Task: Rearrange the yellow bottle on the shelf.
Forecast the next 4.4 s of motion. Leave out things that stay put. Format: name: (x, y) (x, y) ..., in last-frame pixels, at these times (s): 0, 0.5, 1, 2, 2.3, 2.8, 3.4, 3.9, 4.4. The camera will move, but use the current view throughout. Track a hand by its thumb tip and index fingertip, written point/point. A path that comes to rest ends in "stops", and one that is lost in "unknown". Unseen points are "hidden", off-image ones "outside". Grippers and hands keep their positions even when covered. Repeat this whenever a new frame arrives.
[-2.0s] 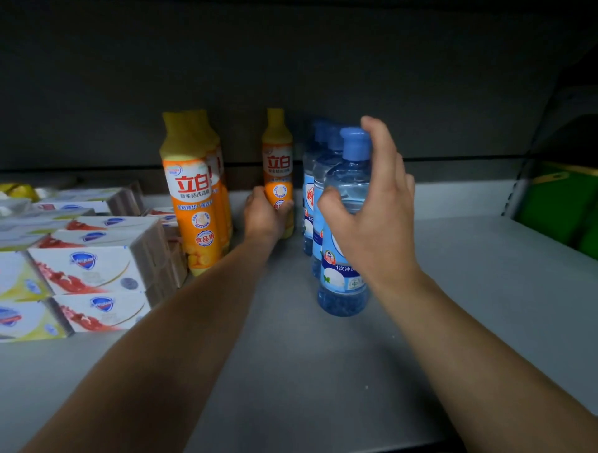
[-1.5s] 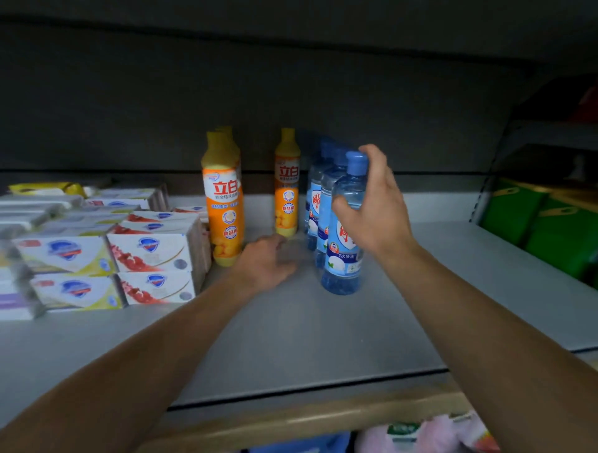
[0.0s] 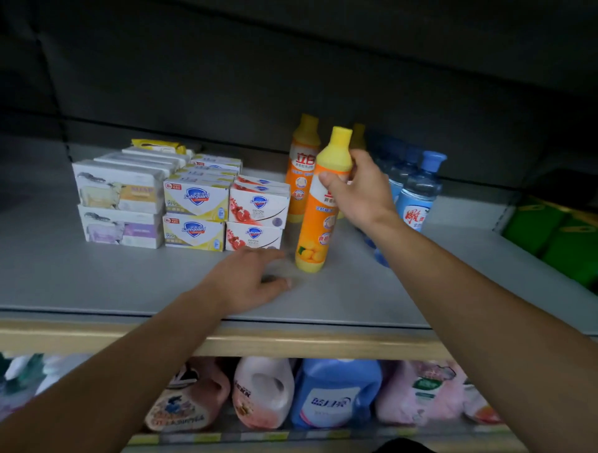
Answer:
yellow dish soap bottle: (323, 201) (333, 263) (338, 272) (352, 270) (347, 267) (346, 282) (364, 226) (362, 210) (360, 186)
left hand: (290, 281)/(283, 255) (349, 271)/(339, 278) (355, 269)/(365, 294) (341, 272)/(372, 303) (351, 279)/(342, 281) (339, 265)/(390, 309) (362, 264)/(345, 239) (360, 241)/(342, 213) (359, 203)/(340, 185)
right hand: (321, 168)/(338, 154) (336, 194)/(332, 210) (356, 221)/(328, 233) (378, 200)/(353, 209) (356, 189)/(347, 202) (351, 216)/(335, 234) (402, 180)/(416, 152) (412, 185)/(433, 169) (411, 188)/(431, 172)

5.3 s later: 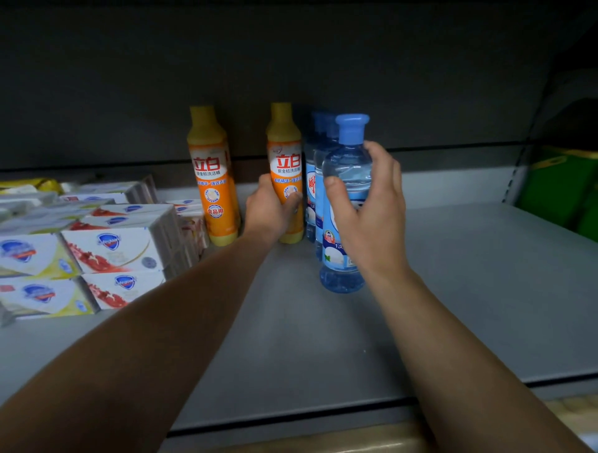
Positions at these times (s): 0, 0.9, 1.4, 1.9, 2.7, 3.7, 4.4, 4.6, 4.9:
yellow dish soap bottle: (285, 174) (261, 156) stops
yellow dish soap bottle: (212, 177) (212, 177) (212, 177) (211, 171) (173, 257) (190, 374) (144, 379) (151, 352) (142, 377)
left hand: (300, 191)/(276, 178) (246, 263)/(254, 254) (104, 353)/(132, 335) (138, 343)/(136, 335) (156, 379)/(149, 296) (126, 398)/(180, 413) outside (120, 430)/(146, 400) outside
right hand: (333, 174)/(364, 144) (334, 146)/(376, 110) (181, 157)/(209, 146) (201, 150)/(227, 166) (142, 196)/(188, 159) (192, 233)/(217, 251) (186, 218)/(187, 237) (119, 209)/(186, 221) (180, 199)/(183, 227)

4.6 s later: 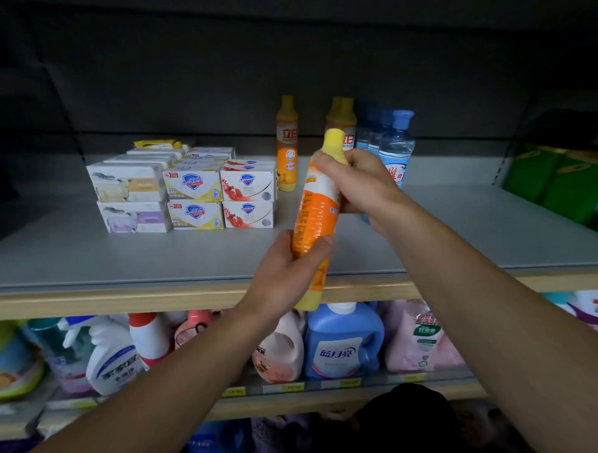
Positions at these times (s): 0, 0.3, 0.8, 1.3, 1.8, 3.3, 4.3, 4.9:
yellow dish soap bottle: (318, 219) (317, 228) (320, 206) (330, 183) (339, 170) (354, 155) (353, 145) (353, 145)
left hand: (330, 232)/(318, 238) (313, 218)/(350, 244) (342, 222)/(324, 211) (345, 211)/(324, 189) (345, 189)/(328, 169) (357, 169)/(336, 166) (261, 240)/(255, 243) (261, 240)/(255, 241)
right hand: (313, 150)/(326, 163) (331, 149)/(316, 168) (327, 135)/(317, 135) (380, 124)/(387, 104) (386, 138)/(403, 106) (386, 138)/(402, 105) (286, 135)/(301, 133) (283, 133)/(302, 129)

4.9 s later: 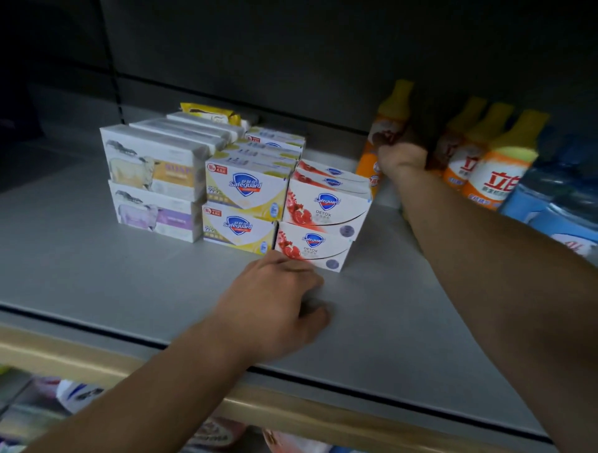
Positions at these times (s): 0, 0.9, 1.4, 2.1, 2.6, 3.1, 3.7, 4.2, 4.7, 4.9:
yellow dish soap bottle: (384, 138) (442, 277) (510, 399) (496, 370) (538, 385) (522, 432) outside (519, 244) (521, 223) (518, 222)
left hand: (329, 304)/(313, 290) (484, 358)/(430, 304) outside (532, 434)/(452, 361) (583, 429)/(510, 394) (562, 423)/outside (546, 375)/(508, 319) (505, 287)/(468, 242) (509, 258)/(473, 226) (507, 257)/(472, 224)
right hand: (380, 134)/(405, 133) (454, 198)/(447, 213) (461, 259)/(436, 274) (523, 193)/(495, 208) (564, 202)/(521, 207) (508, 250)/(470, 265) outside outside outside outside

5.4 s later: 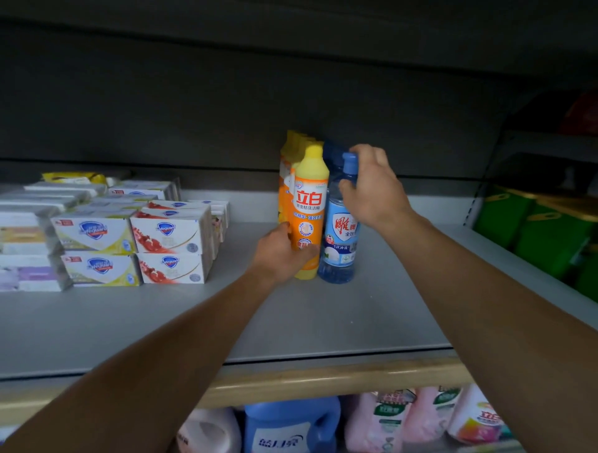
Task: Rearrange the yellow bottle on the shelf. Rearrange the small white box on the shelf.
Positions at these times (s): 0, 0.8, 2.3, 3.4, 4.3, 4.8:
small white and red soap box: hidden (172, 232) (150, 293) (161, 279) (245, 210) (246, 225)
left hand: (318, 245)/(298, 225) (150, 320)/(146, 312) (96, 274)/(96, 328) (130, 291)/(136, 267) (169, 228)/(167, 207) (169, 226)/(168, 205)
right hand: (342, 178)/(351, 147) (184, 243)/(202, 200) (173, 267)/(163, 287) (170, 299)/(171, 262) (248, 215)/(247, 194) (239, 224)/(245, 205)

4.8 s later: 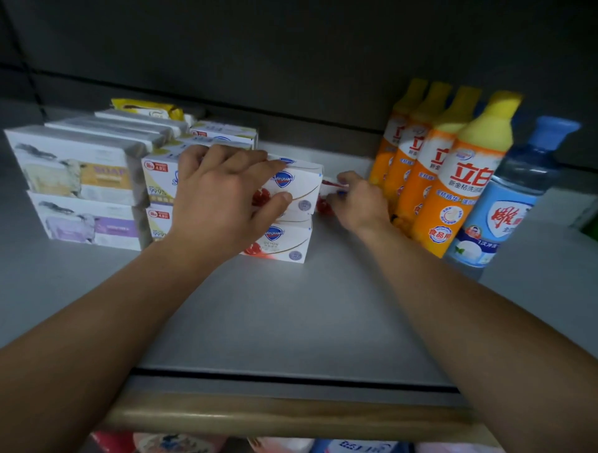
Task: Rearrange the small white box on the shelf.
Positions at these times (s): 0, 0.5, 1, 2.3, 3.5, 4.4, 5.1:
small white and red soap box: (282, 188) (282, 188) (282, 188) (334, 276) (341, 288) (361, 284) (348, 234)
left hand: (286, 189)/(277, 160) (282, 188)/(275, 159) (282, 188)/(275, 159) (305, 242)/(292, 275) (309, 293)/(301, 226) (292, 254)/(288, 210) (236, 209)/(218, 164)
right hand: (332, 192)/(339, 170) (324, 188)/(343, 164) (346, 148)/(336, 144) (358, 280)/(353, 264) (353, 300)/(372, 239) (367, 276)/(368, 240) (334, 255)/(345, 207)

